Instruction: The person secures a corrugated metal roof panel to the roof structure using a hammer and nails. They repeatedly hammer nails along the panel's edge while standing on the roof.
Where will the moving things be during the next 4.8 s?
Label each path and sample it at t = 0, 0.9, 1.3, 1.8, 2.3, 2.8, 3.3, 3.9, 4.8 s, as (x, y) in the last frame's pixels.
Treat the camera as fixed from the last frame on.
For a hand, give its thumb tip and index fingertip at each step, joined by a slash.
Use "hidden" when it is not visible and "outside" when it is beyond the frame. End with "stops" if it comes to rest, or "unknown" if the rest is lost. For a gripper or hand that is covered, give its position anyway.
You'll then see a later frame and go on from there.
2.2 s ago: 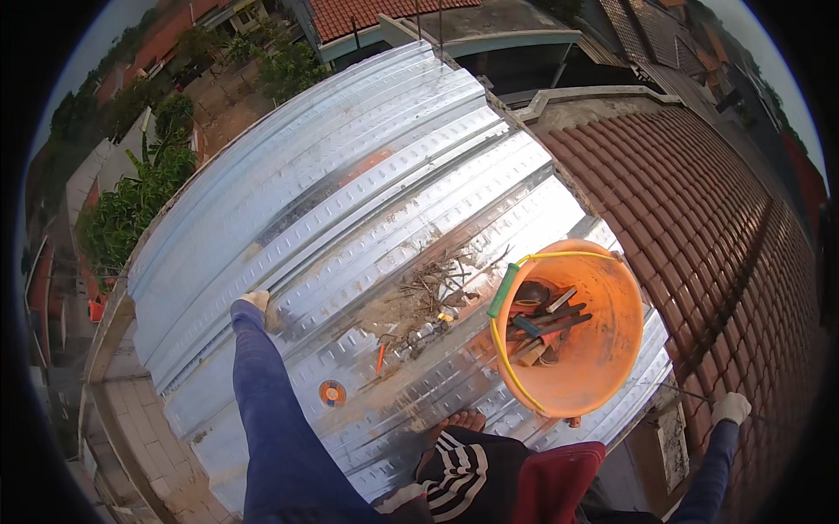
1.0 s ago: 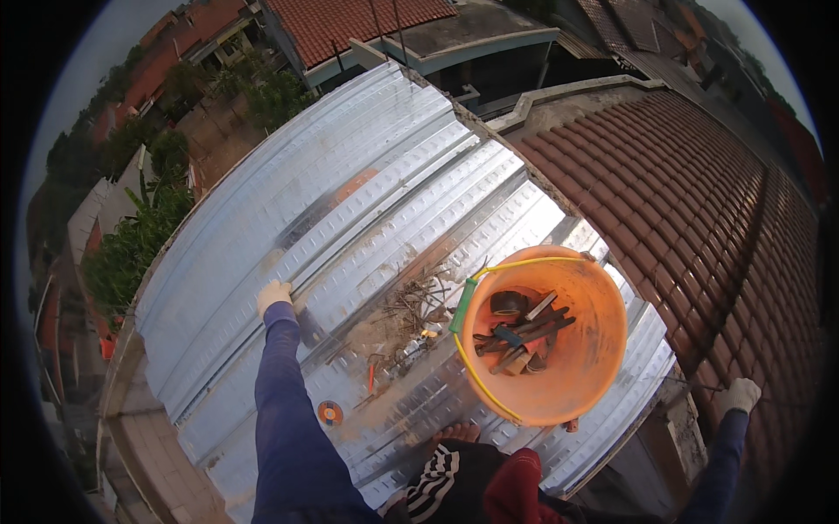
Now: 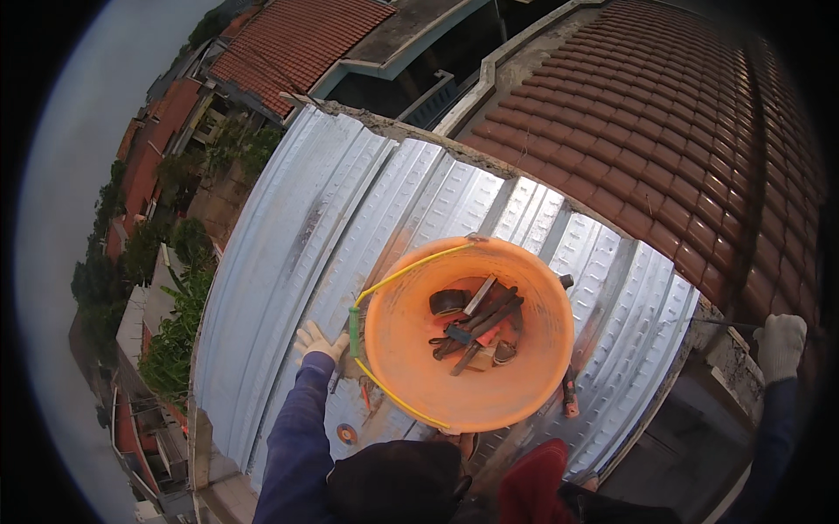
corrugated metal roof panel: (269, 262) (269, 262) (269, 262) (269, 262) (269, 262) (269, 262) (269, 262) (269, 274) (258, 293)
left hand: (349, 339)/(308, 323) (355, 348)/(309, 322) (357, 346)/(312, 321) (354, 338)/(311, 314) (355, 344)/(313, 321) (294, 342)/(276, 344) (289, 338)/(277, 323) (296, 337)/(286, 324) (348, 336)/(328, 328)
right hand: (767, 332)/(771, 340) (762, 332)/(771, 330) (765, 326)/(770, 329) (765, 317)/(775, 316) (765, 318)/(776, 316) (772, 312)/(783, 309) (768, 325)/(779, 324) (771, 329)/(782, 325) (761, 324)/(770, 323)

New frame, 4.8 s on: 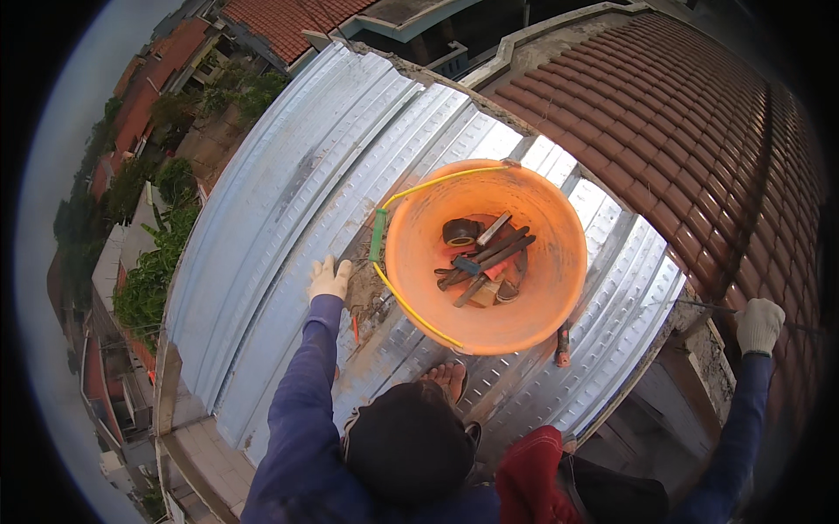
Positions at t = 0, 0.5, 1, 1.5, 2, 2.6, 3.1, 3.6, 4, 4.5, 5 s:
corrugated metal roof panel: (269, 203) (269, 203) (258, 202) (239, 217) (239, 281) stops
left hand: (349, 263)/(328, 254) (344, 259)/(337, 255) (271, 242)/(289, 250) (258, 248)/(265, 242) (299, 271)/(294, 266) (372, 322)/(366, 318) (386, 314)/(380, 315) (358, 319)/(352, 315) (336, 315)/(332, 314) (351, 308)/(348, 300) (361, 297)/(354, 291)

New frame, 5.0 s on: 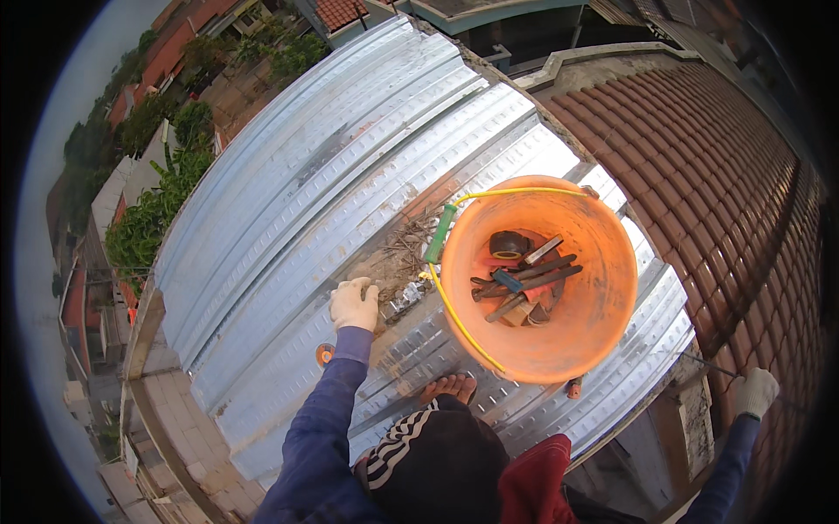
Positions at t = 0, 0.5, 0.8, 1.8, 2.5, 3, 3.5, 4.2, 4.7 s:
orange plastic bucket with tools: (537, 279) (537, 279) (537, 279) (537, 279) (537, 279) (537, 279) (537, 279) (537, 279) (534, 262)
red-handled hammer: (574, 386) (574, 386) (574, 386) (574, 386) (574, 386) (574, 386) (574, 386) (596, 335) (592, 299)
left hand: (373, 289)/(366, 280) (387, 255)/(381, 251) (374, 260)/(367, 257) (361, 279)/(358, 277) (371, 258)/(369, 253) (362, 266)/(359, 253) (381, 292)/(387, 281) (411, 251)/(425, 250) (368, 80)/(412, 92)
right hand: (747, 378)/(753, 382) (746, 378)/(753, 381) (745, 378)/(754, 380) (747, 374)/(756, 376) (745, 375)/(754, 377) (741, 380)/(750, 382) (731, 372)/(742, 371) (589, 345)/(597, 336) (591, 337)/(596, 328)

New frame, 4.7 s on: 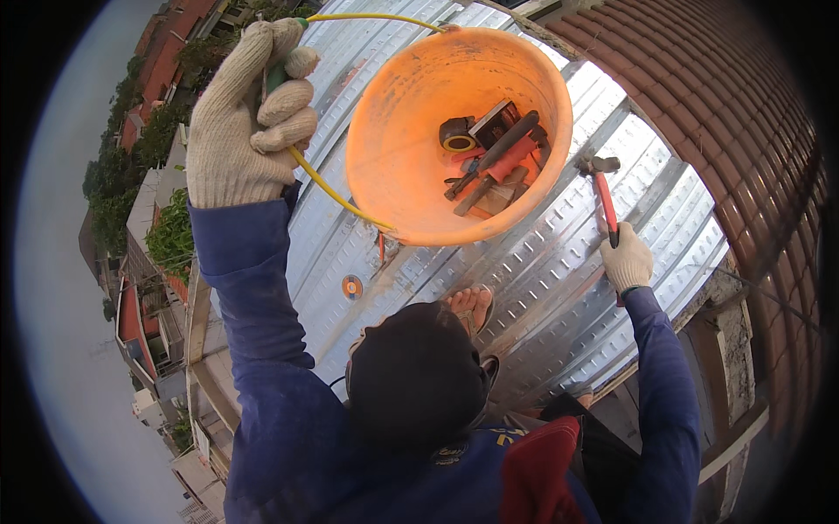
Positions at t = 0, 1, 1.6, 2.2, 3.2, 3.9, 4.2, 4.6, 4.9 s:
orange plastic bucket with tools: (459, 138) (280, 174) (295, 164) stops
red-handled hammer: (606, 200) (598, 201) (605, 206) (624, 217) (589, 56) (585, 75) (599, 50) (592, 63) (594, 75)
small metal nail: hidden hidden (514, 39) (543, 47) (551, 51) (554, 50) stops
left hand: (257, 46)/(297, 37) (167, 196)/(170, 203) (524, 48)/(516, 45) (547, 52)/(540, 54) (556, 58)/(551, 57) stops
right hand: (611, 243)/(618, 234) (606, 244)/(615, 235) (609, 243)/(617, 235) (618, 234)/(624, 230) (610, 101)/(616, 101) (606, 112)/(622, 116) (608, 91)/(622, 93) (608, 104)/(621, 108) (609, 111)/(623, 117)

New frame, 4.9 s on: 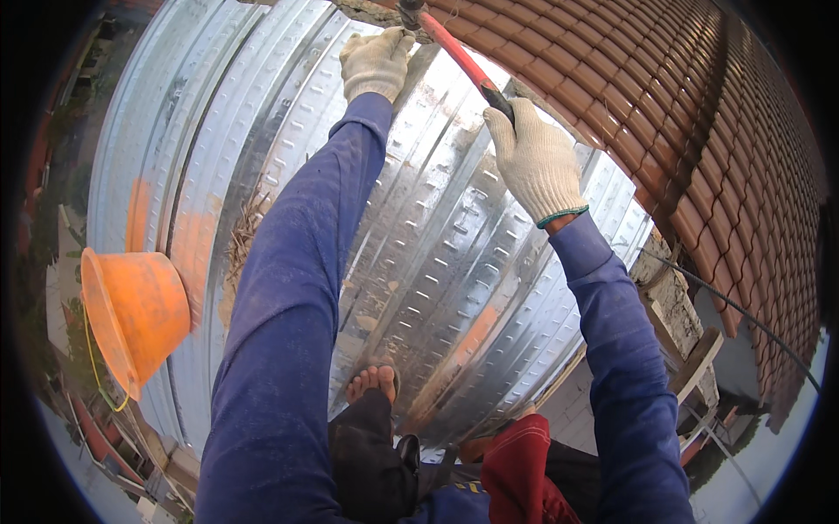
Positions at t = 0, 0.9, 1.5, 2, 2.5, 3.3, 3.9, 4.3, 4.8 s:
red-handled hammer: (458, 55) (444, 31) (441, 51) (442, 38) (445, 45) (448, 42) (498, 229) (484, 247) (484, 247)
left hand: (408, 40)/(400, 40) (409, 43)/(400, 41) (411, 50)/(402, 44) (372, 123)/(344, 93) (370, 121)/(351, 95) (371, 119)/(355, 93) (347, 117)/(333, 94) (357, 116)/(343, 94) (416, 136)/(360, 99)
right hand: (490, 116)/(510, 116) (480, 107)/(499, 103) (475, 116)/(501, 114) (472, 108)/(495, 110) (473, 113)/(496, 119) (463, 102)/(481, 122) (489, 290)/(496, 291) (613, 233)/(619, 217) (609, 208)/(616, 191)

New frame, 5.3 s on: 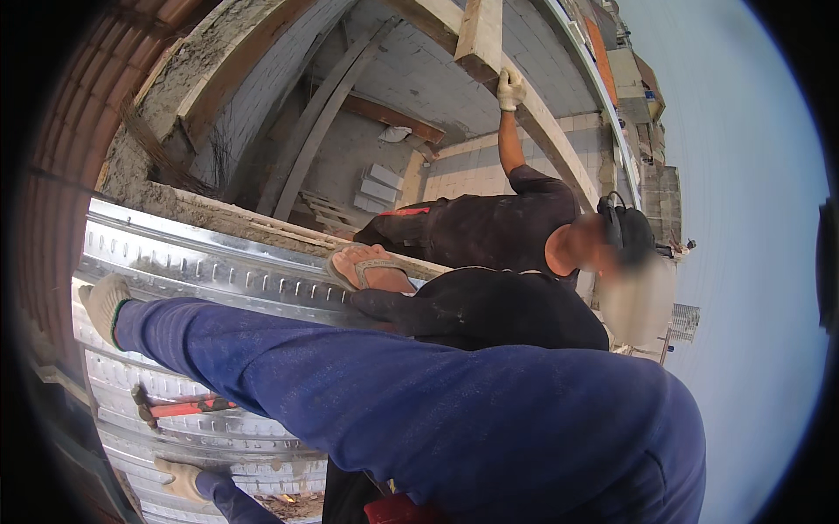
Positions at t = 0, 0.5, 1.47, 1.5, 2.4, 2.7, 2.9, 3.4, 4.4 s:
left hand: (155, 465)/(173, 491) (159, 472)/(170, 498) (166, 459)/(173, 487) (162, 457)/(169, 485) (387, 465)/(399, 460) (389, 471)/(399, 464) (391, 467)/(401, 461) (384, 458)/(396, 460) (229, 459)/(220, 484)

